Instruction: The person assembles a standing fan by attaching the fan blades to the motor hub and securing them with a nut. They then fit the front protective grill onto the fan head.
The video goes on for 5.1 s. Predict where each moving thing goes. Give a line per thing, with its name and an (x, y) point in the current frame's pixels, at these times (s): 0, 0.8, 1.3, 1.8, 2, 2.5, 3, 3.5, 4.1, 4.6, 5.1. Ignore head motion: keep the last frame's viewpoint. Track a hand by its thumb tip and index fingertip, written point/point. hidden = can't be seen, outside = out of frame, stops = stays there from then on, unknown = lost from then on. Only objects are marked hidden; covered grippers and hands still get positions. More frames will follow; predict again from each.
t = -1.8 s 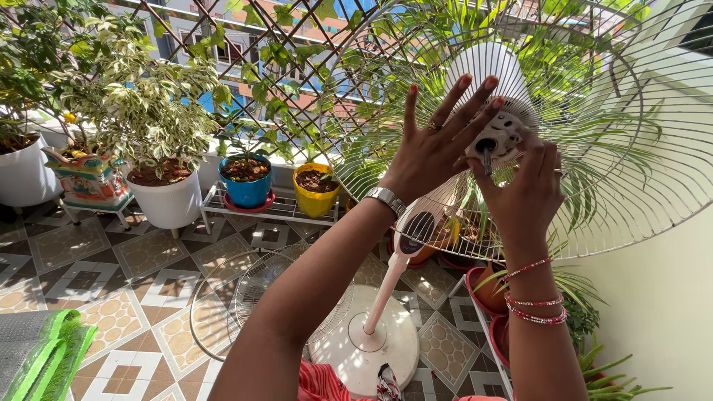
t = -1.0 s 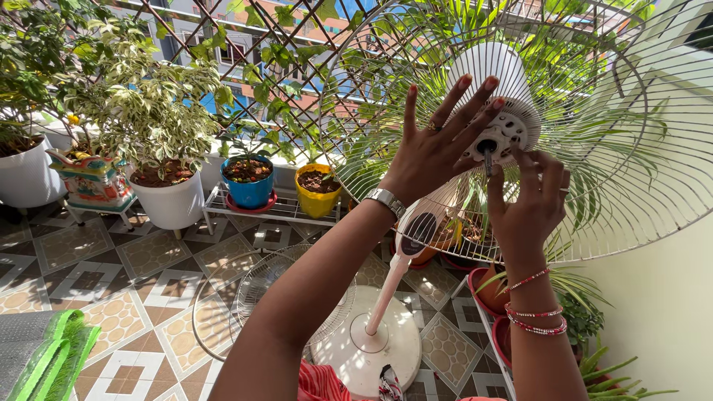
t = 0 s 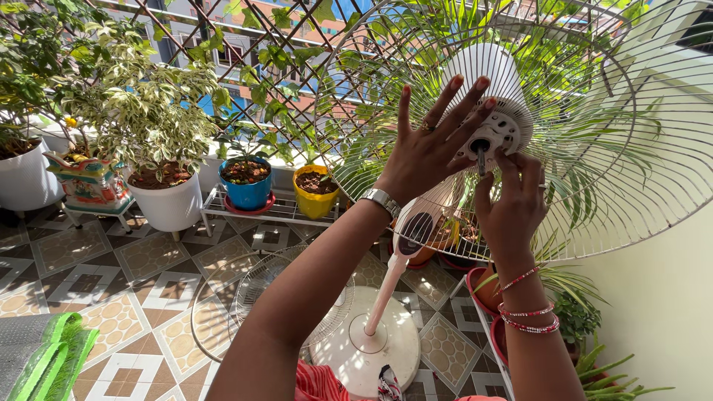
left hand: (480, 168)/(492, 103) (479, 162)/(495, 102) (480, 169)/(493, 104) (479, 167)/(491, 100) (476, 168)/(490, 99) (478, 167)/(490, 101) (480, 170)/(490, 104) (479, 169)/(488, 104) (462, 153)/(485, 111) (459, 149)/(483, 114) (457, 155)/(482, 129)
right hand: (489, 173)/(497, 151) (462, 149)/(508, 144) (486, 168)/(484, 129) (483, 159)/(497, 133) (471, 154)/(506, 150) (477, 165)/(492, 127) (487, 168)/(499, 140) (498, 165)/(504, 142) (476, 159)/(499, 142) (464, 154)/(499, 156) (482, 166)/(505, 140)

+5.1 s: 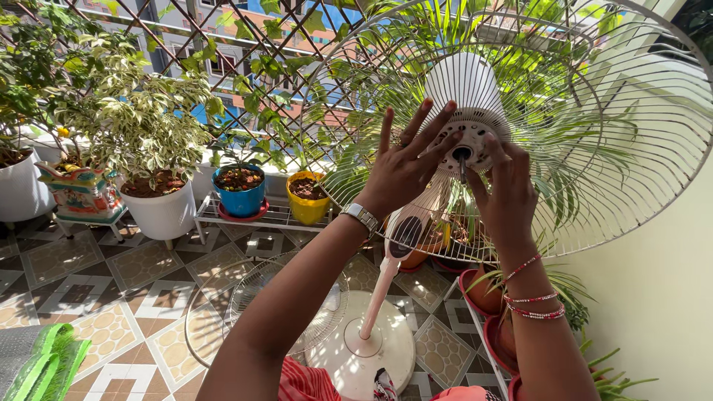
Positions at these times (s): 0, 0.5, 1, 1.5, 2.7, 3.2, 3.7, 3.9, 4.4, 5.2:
left hand: (441, 158)/(464, 133) (433, 152)/(459, 134) (435, 163)/(462, 134) (434, 170)/(455, 139) (447, 159)/(458, 134) (438, 159)/(455, 133) (441, 173)/(453, 148) (438, 166)/(454, 149) (451, 164)/(470, 142) (452, 166)/(469, 149)
right hand: (466, 168)/(486, 143) (453, 160)/(483, 153) (442, 159)/(466, 166) (458, 171)/(480, 159) (456, 158)/(468, 134) (453, 159)/(472, 132) (456, 164)/(478, 141) (452, 161)/(478, 141) (449, 159)/(482, 144) (448, 153)/(486, 143)

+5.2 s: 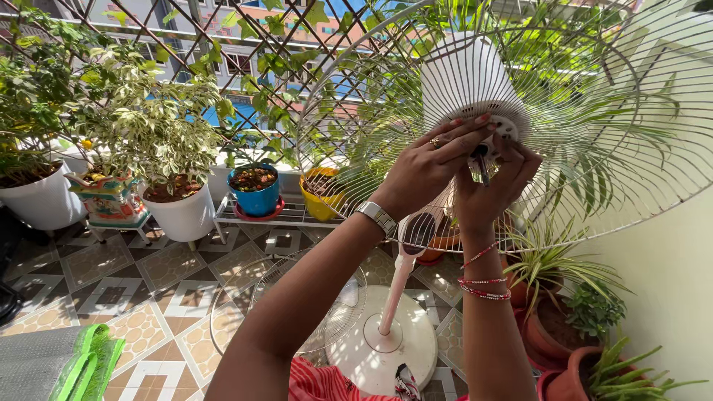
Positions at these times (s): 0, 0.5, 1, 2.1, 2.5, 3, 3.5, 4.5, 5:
white wire rear fan grill: (482, 134) (472, 134) (483, 232) (483, 232) (483, 232) (483, 232) (483, 232) (473, 133) (475, 134)
left hand: (461, 163)/(479, 144) (437, 202)/(445, 165) (367, 327)/(369, 312) (345, 366)/(346, 371) (315, 360)/(318, 363) (310, 343)/(316, 346) (333, 297)/(342, 297) (440, 178)/(449, 145) (451, 171)/(458, 140)
right hand: (457, 150)/(498, 137) (436, 225)/(459, 195) (389, 337)/(389, 326) outside (319, 386)/(318, 387) (320, 366)/(318, 365) (355, 315)/(356, 317) (452, 166)/(461, 139) (454, 160)/(467, 135)

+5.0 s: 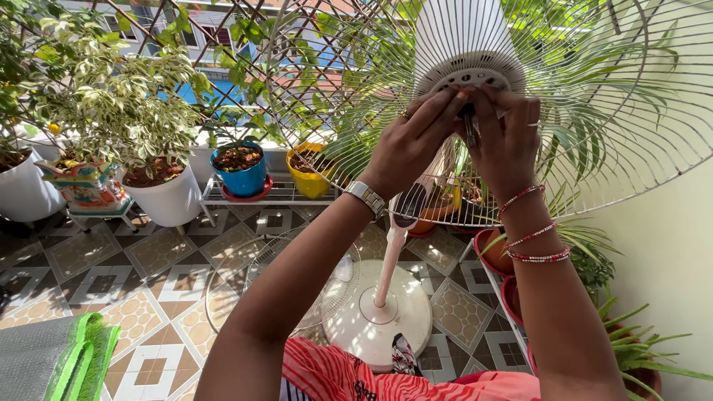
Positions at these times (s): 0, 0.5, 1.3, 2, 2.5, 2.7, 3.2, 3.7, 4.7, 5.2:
translucent three-blade fan rotor: (305, 278) (305, 278) (305, 278) (305, 278) (305, 278) (305, 278) (300, 280) (295, 257) (232, 259) (266, 236)
left hand: (454, 130)/(464, 92) (439, 124)/(464, 90) (342, 243)/(345, 225) (301, 308)/(305, 304) (305, 323)/(308, 322) (305, 321)/(307, 319) (303, 316)/(309, 309) (265, 275)/(256, 284) (195, 279)/(217, 267) (258, 262)/(255, 264)
right hand: (457, 117)/(473, 86) (456, 114)/(471, 83) (376, 239)/(375, 225) (317, 314)/(318, 307) (320, 301)/(315, 300) (322, 295)/(314, 295) (302, 289)/(299, 292) (314, 305)/(309, 305) (289, 317)/(288, 305) (331, 294)/(328, 277)

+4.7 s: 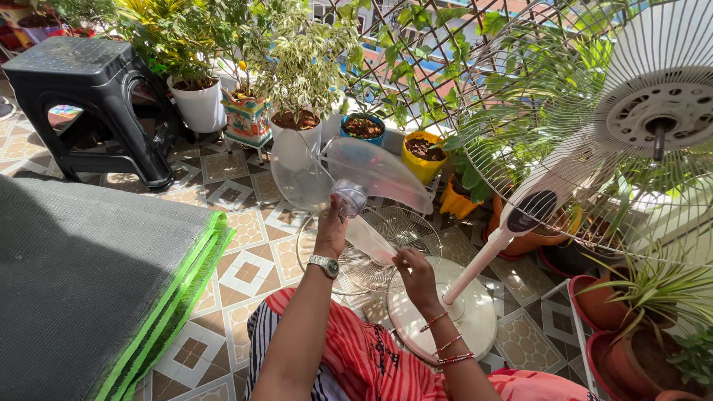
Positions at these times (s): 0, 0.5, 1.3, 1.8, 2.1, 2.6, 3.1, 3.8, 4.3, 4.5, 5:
translucent three-blade fan rotor: (348, 198) (389, 186) (592, 228) (683, 167) (698, 170) (678, 162) (677, 159) (682, 148) (690, 132) (685, 129) (680, 127)
left hand: (330, 195)/(344, 195) (389, 198)/(384, 199) (583, 243)/(567, 195) (641, 184)/(647, 136) (657, 188)/(653, 135) (642, 182)/(635, 133) (638, 197)/(630, 146) (623, 200)/(628, 147) (620, 202)/(635, 146) (617, 210)/(633, 147) (618, 215)/(632, 148)
right hand: (394, 257)/(396, 248) (451, 246)/(452, 231) (615, 251)/(590, 249) outside/(688, 181) outside/(704, 179) (710, 183)/(694, 173) (704, 178)/outside (652, 172)/outside (684, 169)/outside (679, 172)/outside (673, 177)/outside

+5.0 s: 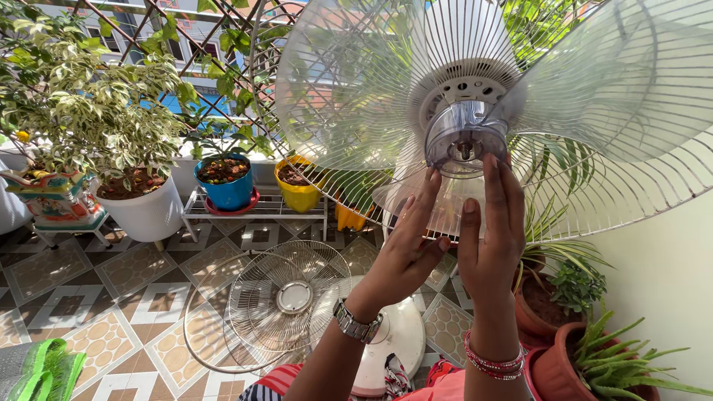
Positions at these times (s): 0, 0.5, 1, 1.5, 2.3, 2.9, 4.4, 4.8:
translucent three-blade fan rotor: (466, 139) (466, 139) (473, 147) (476, 147) (478, 146) (474, 146) (486, 151) (469, 167)
left hand: (447, 242)/(433, 175) (446, 236)/(436, 174) (439, 227)/(438, 181) (442, 225)/(442, 177) (428, 223)/(427, 173) (425, 222)/(427, 178) (429, 212)/(428, 163) (413, 231)/(409, 195)
right hand: (473, 198)/(490, 160) (478, 197)/(487, 160) (481, 193)/(519, 171) (489, 186)/(503, 174) (483, 189)/(518, 157) (517, 194)/(541, 172) (478, 181)/(504, 154) (458, 285)/(461, 279)

